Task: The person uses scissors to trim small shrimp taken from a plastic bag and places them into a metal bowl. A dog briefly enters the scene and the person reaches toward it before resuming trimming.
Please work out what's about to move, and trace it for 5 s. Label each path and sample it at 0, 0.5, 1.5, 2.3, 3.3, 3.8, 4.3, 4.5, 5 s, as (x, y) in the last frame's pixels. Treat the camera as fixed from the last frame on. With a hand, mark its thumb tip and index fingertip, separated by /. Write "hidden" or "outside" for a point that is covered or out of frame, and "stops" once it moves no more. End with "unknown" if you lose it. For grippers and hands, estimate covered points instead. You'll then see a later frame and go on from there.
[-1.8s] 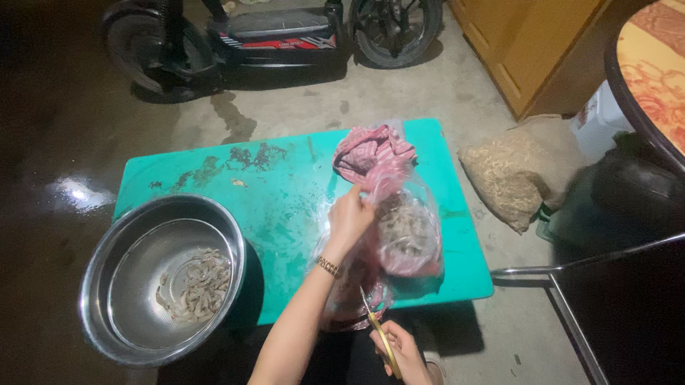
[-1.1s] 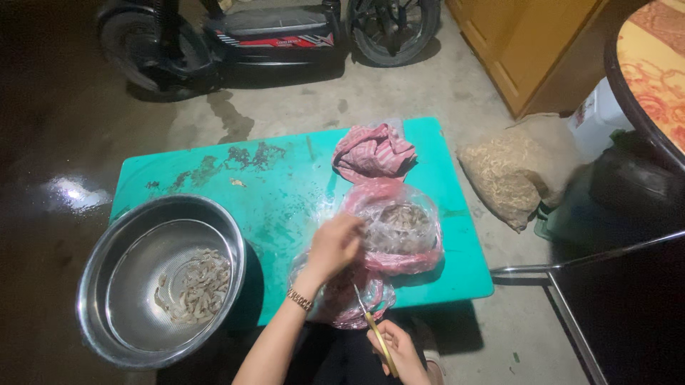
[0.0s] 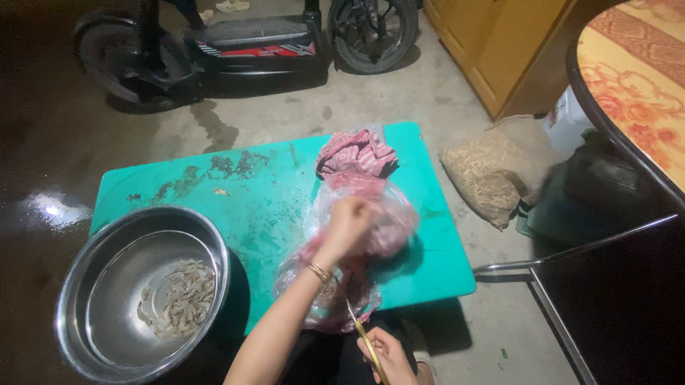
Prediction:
small raw shrimp: hidden hidden hidden (357, 209) (324, 293) (318, 286) hidden hidden hidden
left hand: (365, 209)/(364, 209) (396, 239)/(397, 229) (340, 236)/(338, 230) (356, 214)/(353, 199) (321, 294)/(321, 292) (315, 289)/(314, 286) (240, 268)/(233, 255) (338, 248)/(337, 237) (358, 225)/(352, 217)

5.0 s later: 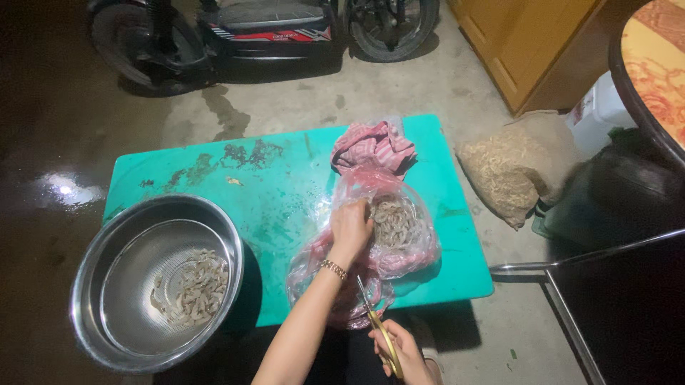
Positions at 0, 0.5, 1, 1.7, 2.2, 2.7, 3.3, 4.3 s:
small raw shrimp: hidden (347, 229) (337, 286) (243, 274) hidden hidden hidden hidden
small raw shrimp: hidden hidden hidden hidden hidden (376, 213) (336, 271) (302, 277)
left hand: (371, 219)/(365, 211) (352, 236)/(348, 227) (333, 289)/(332, 286) (246, 281)/(243, 274) (371, 228)/(371, 221) (379, 214)/(374, 204) (333, 275)/(332, 269) (300, 283)/(299, 274)
right hand: (377, 334)/(372, 337) (383, 341)/(377, 334) (365, 348)/(362, 338) (377, 329)/(370, 329) (373, 336)/(368, 336) (375, 338)/(376, 343) (381, 348)/(372, 331) (376, 329)/(370, 330)

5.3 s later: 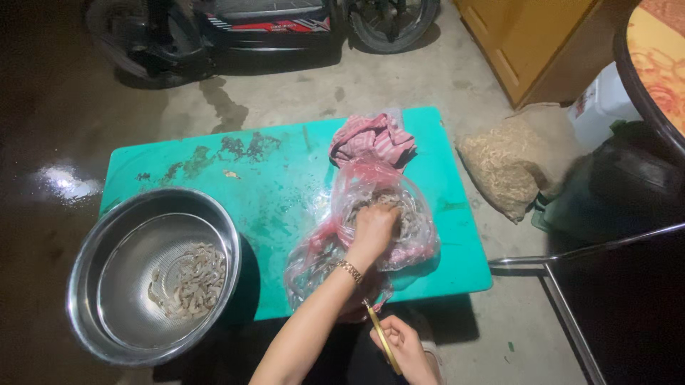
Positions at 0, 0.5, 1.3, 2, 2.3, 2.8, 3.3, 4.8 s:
small raw shrimp: hidden (334, 237) (333, 276) (225, 271) hidden hidden hidden hidden
small raw shrimp: hidden hidden hidden hidden hidden hidden (384, 210) (336, 262)
left hand: (393, 220)/(398, 214) (327, 240)/(327, 228) (329, 278)/(329, 273) (234, 280)/(227, 268) (324, 256)/(322, 244) (392, 224)/(388, 220) (383, 217)/(381, 208) (332, 263)/(330, 260)
right hand: (378, 336)/(379, 335) (380, 343)/(373, 328) (368, 333)/(370, 332) (378, 320)/(371, 321) (368, 323)/(366, 325) (370, 330)/(374, 336) (369, 330)/(372, 335) (368, 336)/(363, 325)

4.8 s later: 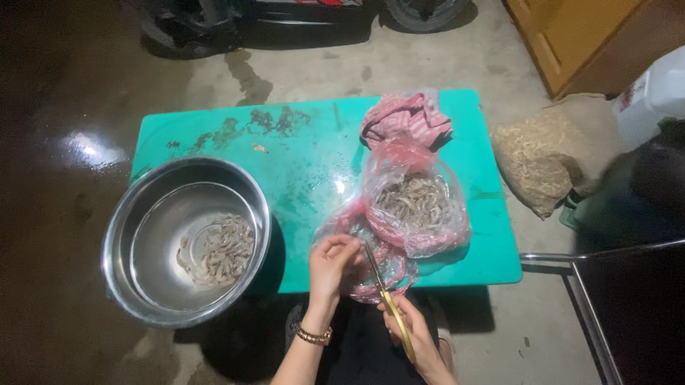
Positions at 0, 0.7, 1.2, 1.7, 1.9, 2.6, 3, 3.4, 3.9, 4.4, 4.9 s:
gold-handled scissors: (386, 295) (391, 292) (385, 291) (389, 299) (387, 297) (401, 298) (385, 295) (386, 295) (391, 289) (386, 294) (387, 300)
small raw shrimp: (359, 244) (346, 251) hidden hidden hidden hidden hidden hidden hidden hidden hidden
small raw shrimp: hidden hidden hidden hidden hidden (365, 234) (363, 261) (358, 259) (257, 244) hidden hidden
left hand: (354, 244)/(352, 242) (344, 256)/(338, 247) (299, 230)/(290, 212) (401, 196)/(404, 198) (396, 195)/(404, 193) (365, 240)/(362, 232) (360, 267)/(359, 263) (358, 264)/(355, 261) (261, 246)/(254, 239) (388, 209)/(392, 200) (407, 190)/(407, 184)
right hand: (386, 319)/(381, 308) (394, 307)/(387, 309) (384, 307)/(384, 309) (390, 316)/(393, 322) (388, 315)/(391, 320) (401, 318)/(393, 308) (387, 318)/(387, 310) (385, 313)/(390, 313) (389, 306)/(396, 310) (385, 313)/(395, 315) (388, 319)/(395, 320)

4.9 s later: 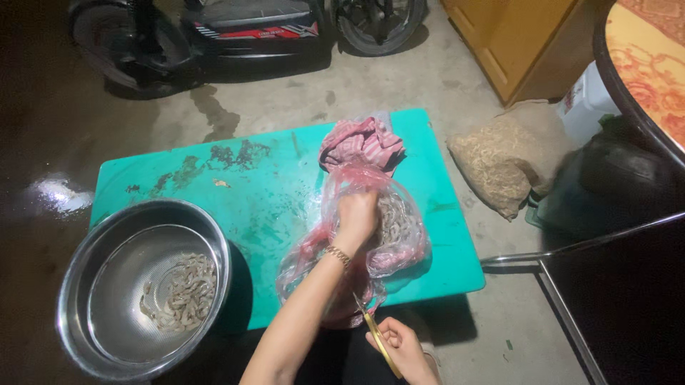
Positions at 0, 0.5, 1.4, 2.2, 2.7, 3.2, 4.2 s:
gold-handled scissors: (368, 319) (372, 319) (369, 314) (372, 314) (376, 306) (367, 310) (366, 319)
small raw shrimp: hidden (329, 256) (328, 280) (323, 266) (290, 275) hidden hidden
left hand: (374, 207)/(373, 201) (323, 260)/(323, 254) (325, 281)/(326, 279) (325, 276)/(315, 261) (287, 283)/(282, 270) (323, 247)/(323, 236) (351, 219)/(344, 207)
right hand: (370, 339)/(377, 339) (374, 342)/(371, 333) (370, 333)/(376, 334) (378, 333)/(376, 330) (379, 324)/(381, 329) (371, 327)/(374, 332) (367, 337)/(373, 340)

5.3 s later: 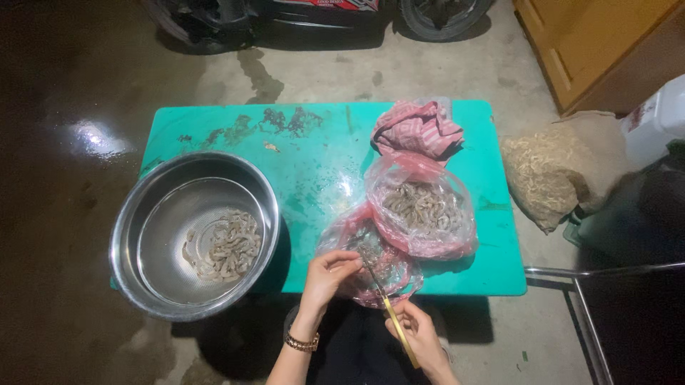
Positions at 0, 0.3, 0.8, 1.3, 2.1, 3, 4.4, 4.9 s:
small raw shrimp: hidden hidden hidden hidden (366, 249) (325, 248) hidden hidden
left hand: (357, 263)/(358, 257) (355, 262)/(357, 255) (263, 239)/(244, 219) (385, 194)/(384, 194) (360, 250)/(362, 244) (317, 253)/(318, 244) (409, 191)/(401, 186) (403, 187)/(403, 185)
right hand: (386, 324)/(390, 319) (389, 321)/(395, 325) (391, 308)/(392, 313) (387, 325)/(393, 319) (390, 325)/(389, 314) (399, 308)/(392, 310) (387, 320)/(391, 324) (395, 320)/(392, 319)

